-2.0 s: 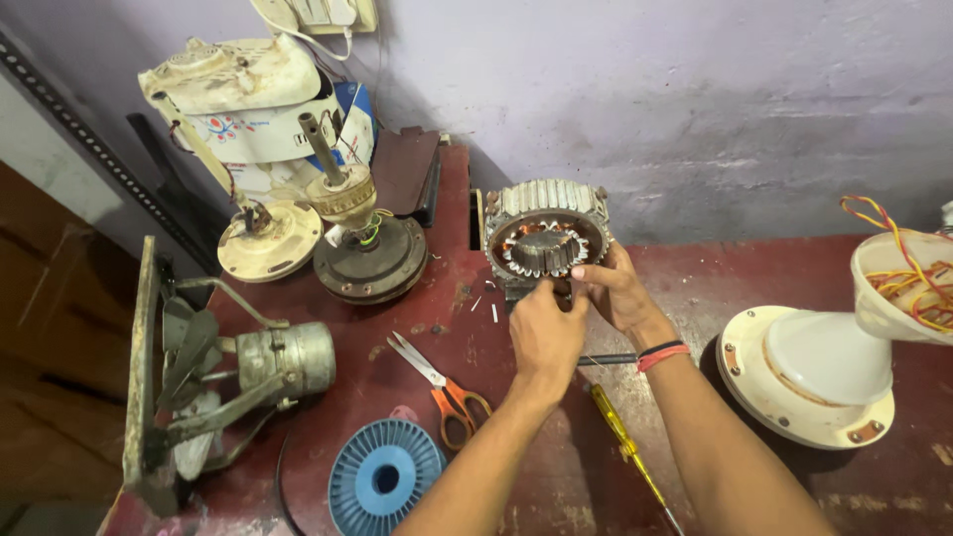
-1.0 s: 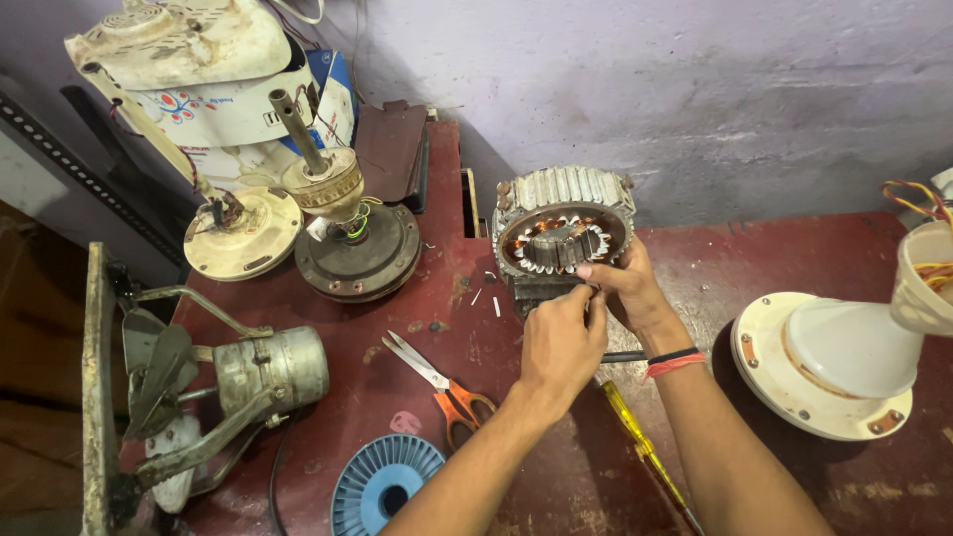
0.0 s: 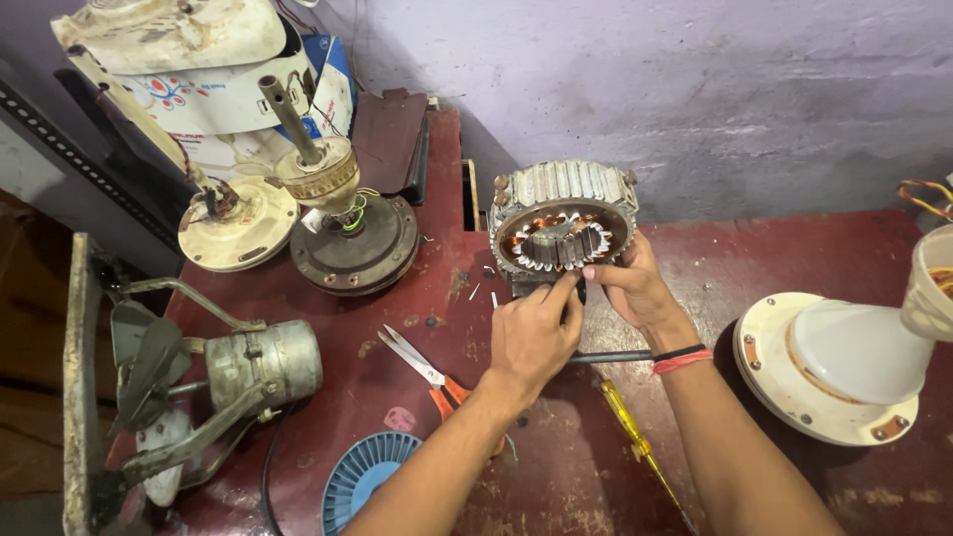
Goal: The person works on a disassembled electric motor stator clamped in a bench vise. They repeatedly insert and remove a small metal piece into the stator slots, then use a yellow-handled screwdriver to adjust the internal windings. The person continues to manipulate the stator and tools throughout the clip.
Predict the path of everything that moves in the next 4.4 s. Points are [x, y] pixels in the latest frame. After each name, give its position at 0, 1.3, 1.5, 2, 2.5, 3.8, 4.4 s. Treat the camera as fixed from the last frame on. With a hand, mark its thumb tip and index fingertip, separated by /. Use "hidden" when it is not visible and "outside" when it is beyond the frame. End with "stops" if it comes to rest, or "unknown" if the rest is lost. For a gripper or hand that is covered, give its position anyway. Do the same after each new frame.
left hand: [575, 292]/[576, 274] [569, 302]/[571, 268] [571, 299]/[572, 267] [604, 314]/[578, 324] [569, 284]/[564, 293] [572, 292]/[567, 274] [579, 299]/[580, 281]
right hand: [587, 272]/[588, 220] [581, 267]/[575, 219] [583, 266]/[579, 218] [612, 255]/[587, 214] [603, 263]/[587, 217] [587, 267]/[576, 206] [590, 266]/[581, 217]

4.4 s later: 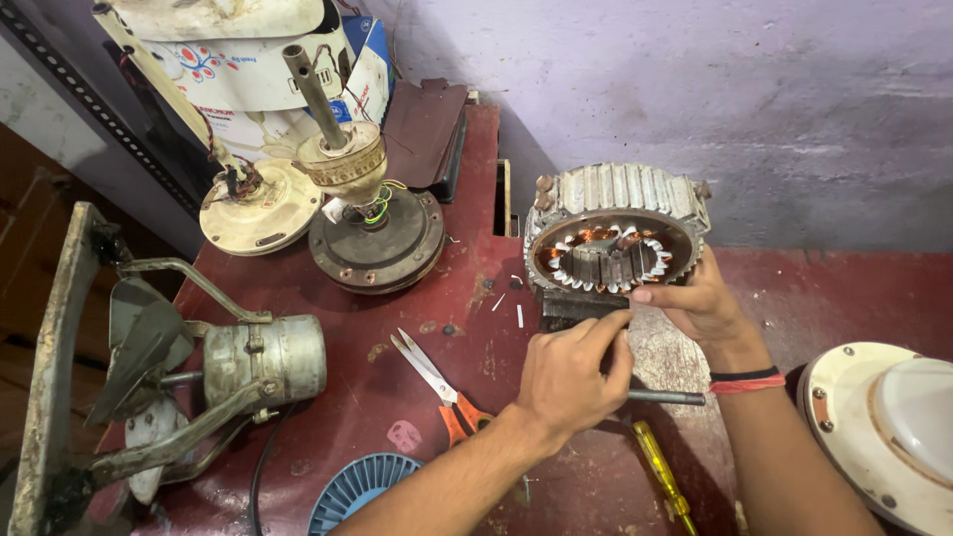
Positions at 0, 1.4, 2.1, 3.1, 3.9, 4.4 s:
ribbed metal motor stator: [615, 234] [619, 237] [610, 235] [581, 220] [580, 191] [575, 191]
dark swivel bench vise: [573, 313] [573, 313] [594, 334] [631, 309] [631, 305] [621, 305]
yellow-handled screwdriver: [669, 485] [669, 485] [669, 485] [669, 485] [657, 486] [725, 299]
left hand: [626, 336]/[628, 314] [622, 339]/[626, 299] [569, 321]/[567, 314] [543, 285]/[525, 256] [529, 293]/[485, 226] [522, 289]/[484, 221]
right hand: [638, 295]/[633, 237] [635, 300]/[633, 242] [656, 398]/[644, 395] [672, 438]/[690, 419] [698, 532]/[698, 527] [720, 322]/[702, 310]

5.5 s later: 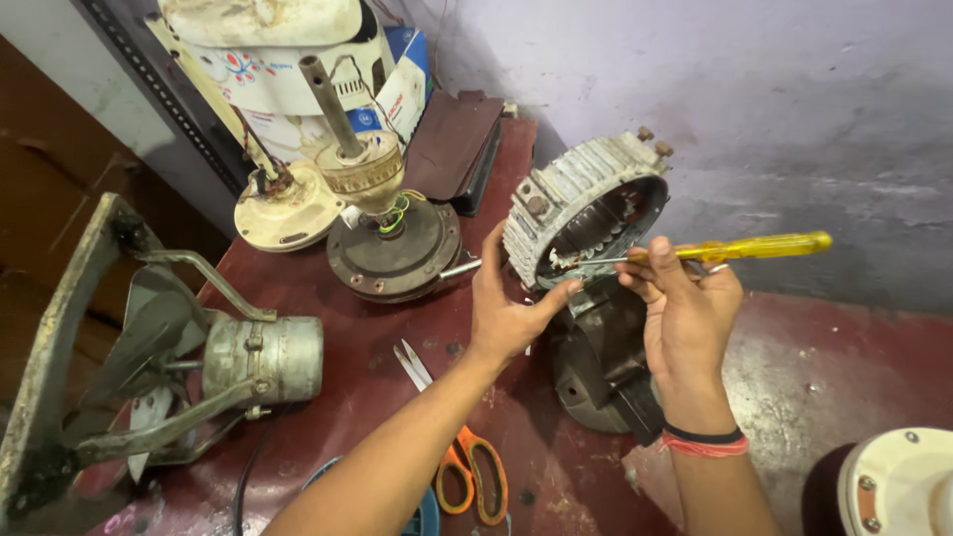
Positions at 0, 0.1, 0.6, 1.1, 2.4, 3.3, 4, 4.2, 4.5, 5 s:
yellow-handled screwdriver: [707, 252] [710, 253] [703, 245] [710, 245] [719, 270] [681, 336] [708, 328] [714, 334] [706, 344] [689, 350]
left hand: [577, 283]/[518, 214] [579, 281]/[521, 215] [582, 272]/[543, 220] [575, 266]/[545, 225] [567, 265]/[545, 231] stops
right hand: [660, 241]/[659, 248] [655, 244]/[651, 250] [647, 236]/[643, 239] [650, 236]/[649, 238] [643, 248]/[669, 260] [613, 273]/[640, 294] [629, 280]/[640, 285] [640, 282]/[653, 286] [631, 286]/[641, 292] [619, 290]/[629, 301]

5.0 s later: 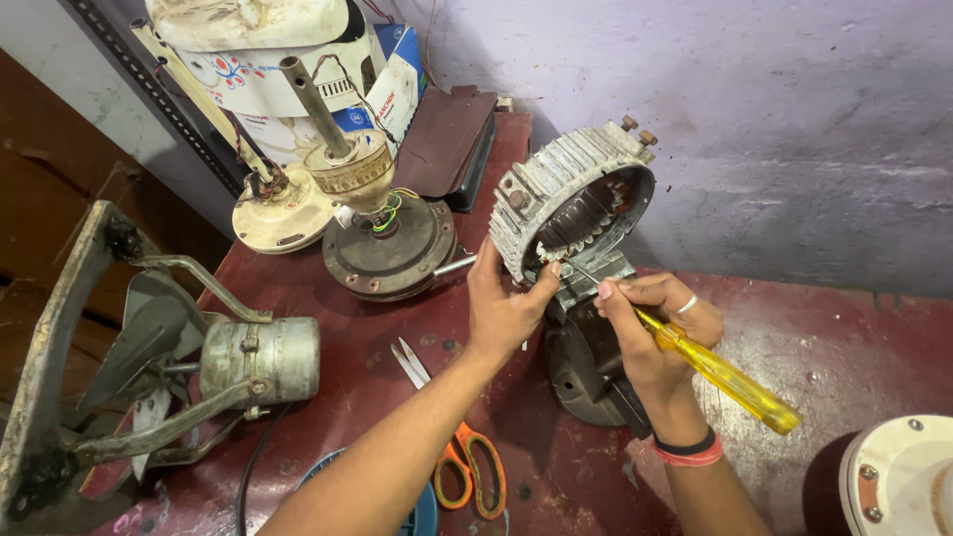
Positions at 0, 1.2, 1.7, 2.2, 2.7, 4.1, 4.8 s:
yellow-handled screwdriver: [679, 344] [675, 333] [654, 329] [655, 340] [673, 353] [657, 353] [672, 348]
right hand: [609, 285]/[619, 296] [609, 276]/[617, 286] [594, 279]/[604, 275] [597, 286]/[606, 287] [609, 293]/[620, 296] [587, 296]/[603, 301] [598, 295]/[611, 300]

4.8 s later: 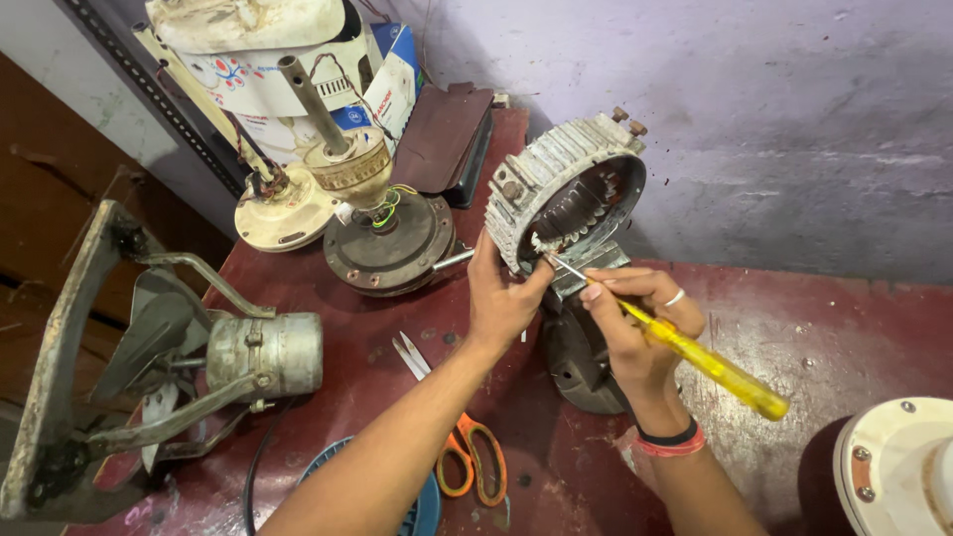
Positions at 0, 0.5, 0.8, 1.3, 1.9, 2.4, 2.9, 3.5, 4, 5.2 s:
ribbed metal motor stator: [566, 195] [567, 196] [567, 196] [565, 196] [561, 198] [561, 198] [569, 194] [569, 194] [566, 241] [593, 268]
dark swivel bench vise: [578, 344] [578, 344] [578, 344] [578, 344] [578, 344] [578, 344] [578, 344] [600, 338] [578, 347] [488, 433]
yellow-handled screwdriver: [667, 335] [678, 326] [697, 325] [676, 331] [665, 335] [628, 348] [800, 519] [739, 502] [736, 506] outside
left hand: [547, 256]/[526, 214] [550, 256]/[528, 217] [553, 257]/[530, 217] [551, 257]/[528, 217] [550, 256]/[530, 220] [547, 259]/[527, 220] [482, 277]/[474, 211] [456, 280]/[451, 272] [492, 417]/[461, 405] [547, 408]/[549, 426]
right hand: [594, 285]/[606, 289] [604, 281]/[612, 270] [617, 281]/[630, 279] [600, 282]/[609, 287] [598, 281]/[608, 284] [578, 285]/[588, 285] [712, 448]/[718, 442] [719, 513]/[730, 495] [716, 523]/[749, 501] [712, 532]/[740, 500]

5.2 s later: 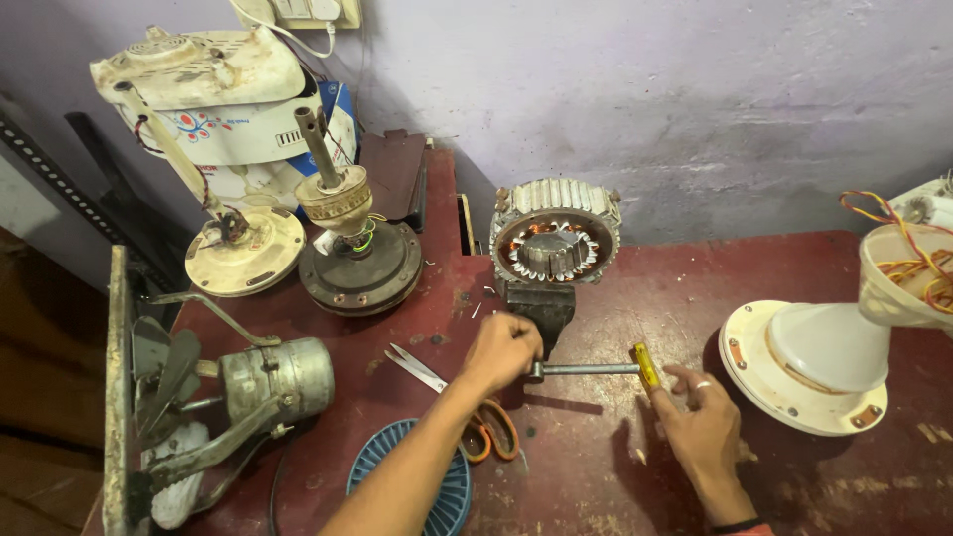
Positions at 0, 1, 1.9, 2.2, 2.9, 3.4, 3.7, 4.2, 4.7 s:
left hand: [538, 340]/[541, 354] [505, 408]/[505, 399] [578, 329]/[599, 301] [589, 330]/[593, 311] [592, 341]/[587, 341] [558, 470]/[606, 455] [585, 297]/[545, 315] [585, 288]/[574, 302] [599, 513]/[609, 504]
right hand: [657, 388]/[665, 367] [659, 385]/[663, 380] [635, 444]/[628, 428] [618, 417]/[620, 386] [565, 279]/[569, 233] stops

